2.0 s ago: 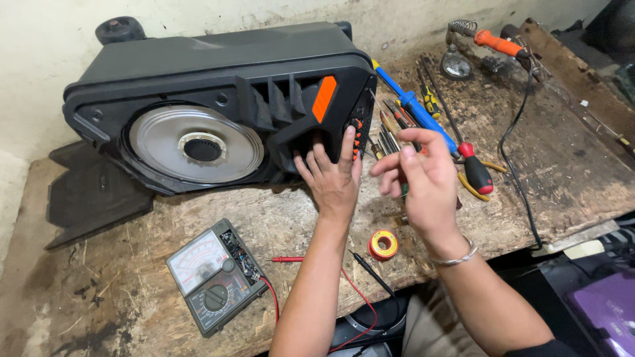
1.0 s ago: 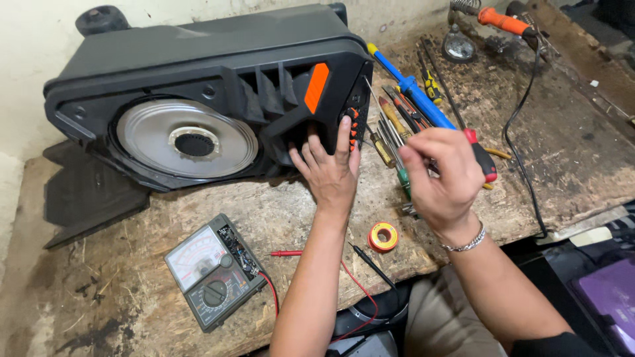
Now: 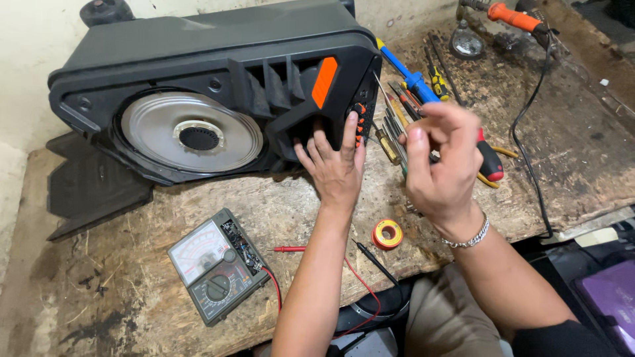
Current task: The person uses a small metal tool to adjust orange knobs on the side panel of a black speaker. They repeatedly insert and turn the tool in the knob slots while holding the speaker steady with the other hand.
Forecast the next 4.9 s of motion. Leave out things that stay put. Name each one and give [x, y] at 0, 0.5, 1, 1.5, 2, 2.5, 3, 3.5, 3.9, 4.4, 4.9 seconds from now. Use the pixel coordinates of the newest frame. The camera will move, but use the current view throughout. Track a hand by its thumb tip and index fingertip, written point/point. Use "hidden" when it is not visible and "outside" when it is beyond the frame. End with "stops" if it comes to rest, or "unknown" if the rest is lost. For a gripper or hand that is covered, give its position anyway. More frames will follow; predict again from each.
thin silver hex key: [391, 103] [390, 103] [387, 100] [388, 104] [386, 107] [372, 112] [424, 124] [417, 110] [398, 118] [398, 119] [386, 109]
black speaker with orange knobs: [216, 94] [216, 94] [216, 94] [216, 94] [216, 94] [216, 94] [218, 98] [233, 91] stops
left hand: [358, 137]/[353, 116] [360, 138]/[354, 116] [360, 137]/[355, 116] [359, 137]/[354, 116] [360, 137]/[354, 116] [362, 142]/[354, 119] [361, 140]/[354, 120] [363, 151]/[346, 123] [368, 149]/[335, 123] [372, 147]/[336, 125] [367, 149]/[336, 126]
right hand: [418, 127]/[427, 106] [404, 141]/[416, 128] [386, 152]/[393, 136] [409, 139]/[403, 127] [393, 147]/[403, 159] [367, 150]/[369, 136] [409, 155]/[424, 140] [402, 122]/[398, 123] [391, 144]/[385, 144] [400, 138]/[397, 142] [389, 143]/[384, 123]

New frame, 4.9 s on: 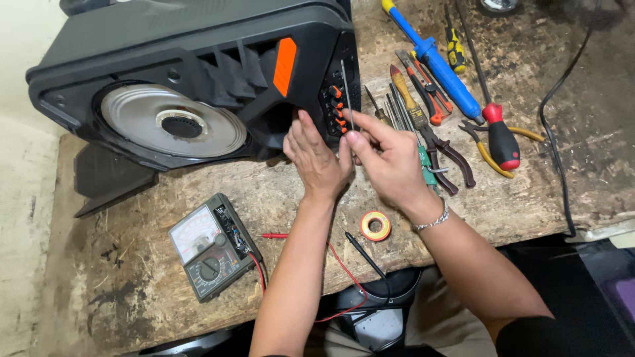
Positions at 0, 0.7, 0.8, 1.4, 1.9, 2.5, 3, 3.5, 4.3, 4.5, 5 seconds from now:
thin silver hex key: [347, 96] [341, 90] [345, 91] [342, 90] [342, 99] [336, 100] [338, 84] [342, 96] [341, 92] [356, 92] [377, 116]
black speaker with orange knobs: [196, 79] [176, 103] stops
left hand: [347, 135]/[303, 113] [321, 158]/[293, 116] [307, 136]/[303, 120] [342, 82]/[358, 79] [342, 77]/[355, 78] [340, 74]/[346, 76] [340, 76]/[352, 75] [347, 80]/[355, 75] [333, 12]/outside [330, 15]/outside [219, 133]/[214, 113]
right hand: [352, 135]/[344, 113] [341, 129]/[333, 115] [342, 126]/[331, 116] [330, 118]/[326, 132] [352, 140]/[342, 161] [326, 160]/[342, 168] [331, 143]/[350, 150] [336, 137]/[333, 153] [332, 118]/[329, 135] [368, 113]/[361, 130] [360, 152]/[371, 171]

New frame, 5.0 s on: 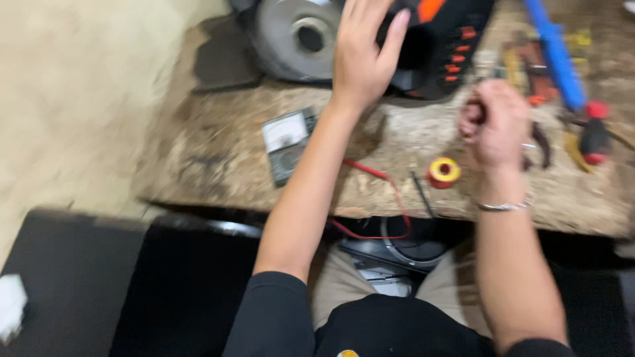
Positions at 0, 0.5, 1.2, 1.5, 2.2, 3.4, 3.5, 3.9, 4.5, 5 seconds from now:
thin silver hex key: [507, 60] [500, 88] [533, 80] [459, 135] [450, 121] [459, 100] [459, 91] [463, 68] stops
left hand: [401, 15]/[400, 1] [205, 142]/[201, 140] [259, 118]/[247, 120] [382, 104]/[388, 97] [420, 87]/[435, 85] [461, 61]/[474, 64] [460, 56]/[476, 56] [458, 49]/[474, 43] [460, 59]/[467, 63] [468, 46]/[471, 54]
right hand: [482, 83]/[483, 103] [480, 111]/[476, 120] [497, 113]/[485, 125] [468, 158]/[468, 182] [471, 149]/[474, 171] [454, 133]/[449, 146] [455, 123]/[449, 137] [459, 98]/[465, 118] [467, 85]/[453, 97] [477, 85]/[453, 94]

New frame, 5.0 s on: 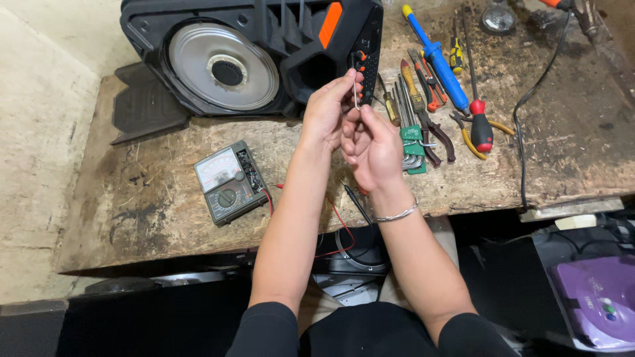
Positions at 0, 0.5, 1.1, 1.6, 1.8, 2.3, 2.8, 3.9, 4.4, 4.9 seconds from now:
left hand: [355, 71]/[361, 76] [359, 73]/[361, 80] [355, 65]/[358, 74] [359, 64]/[361, 74] [359, 62]/[360, 76] [358, 62]/[365, 73] [355, 61]/[360, 71] [356, 59]/[358, 71] [358, 64]/[364, 74] [356, 58]/[361, 67]
right hand: [366, 105]/[349, 114] [360, 103]/[347, 111] [362, 110]/[363, 111] [355, 109]/[362, 109] [367, 101]/[352, 113] [368, 102]/[358, 113] [362, 105]/[348, 114] [357, 117]/[361, 109] [357, 107]/[345, 114] [363, 102]/[350, 111]

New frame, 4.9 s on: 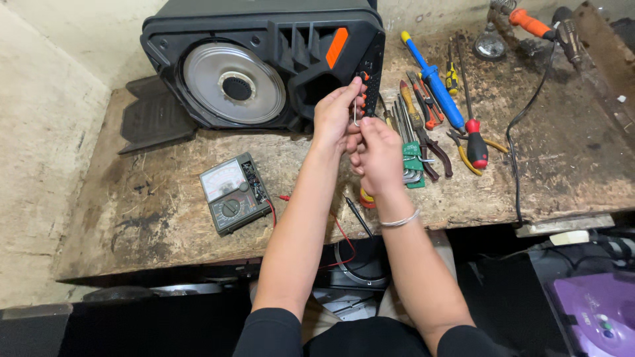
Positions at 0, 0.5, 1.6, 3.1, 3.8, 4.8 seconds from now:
left hand: [359, 79]/[363, 87] [361, 82]/[363, 89] [360, 86]/[360, 94] [359, 91]/[360, 92] [363, 89]/[361, 93] [249, 173]/[249, 168]
right hand: [365, 119]/[353, 127] [360, 126]/[355, 136] [361, 131]/[350, 138] [361, 122]/[355, 131] [355, 120]/[361, 136] [386, 159]/[382, 164]

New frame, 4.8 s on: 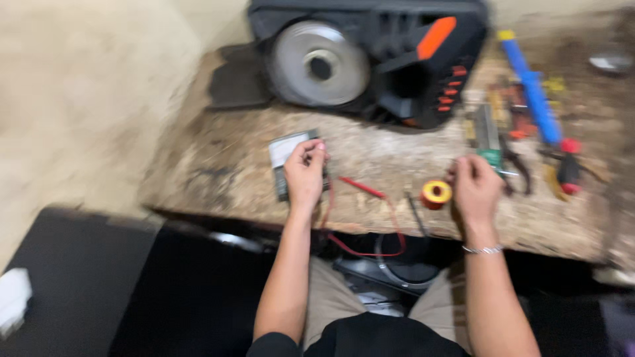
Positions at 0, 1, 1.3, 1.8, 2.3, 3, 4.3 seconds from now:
thin silver hex key: hidden [496, 113] [507, 132] [430, 172] [429, 173] [438, 150] [437, 139]
red and yellow solder spool: [436, 194] [472, 166] [482, 163] stops
hex key set in green holder: [488, 149] [504, 152] [504, 146] stops
snips with dark red handles: [504, 144] [514, 143] [516, 136] stops
left hand: [321, 147]/[322, 142] [212, 153]/[209, 154] [325, 148]/[318, 144] [410, 148]/[417, 143] [409, 147]/[414, 146] [438, 125]/[442, 124] [443, 135]/[440, 136]
right hand: [461, 160]/[455, 164] [490, 143]/[486, 150] [504, 159]/[490, 160] [447, 194]/[441, 205] [448, 195]/[443, 205] [441, 171]/[435, 182] [439, 159]/[437, 167]

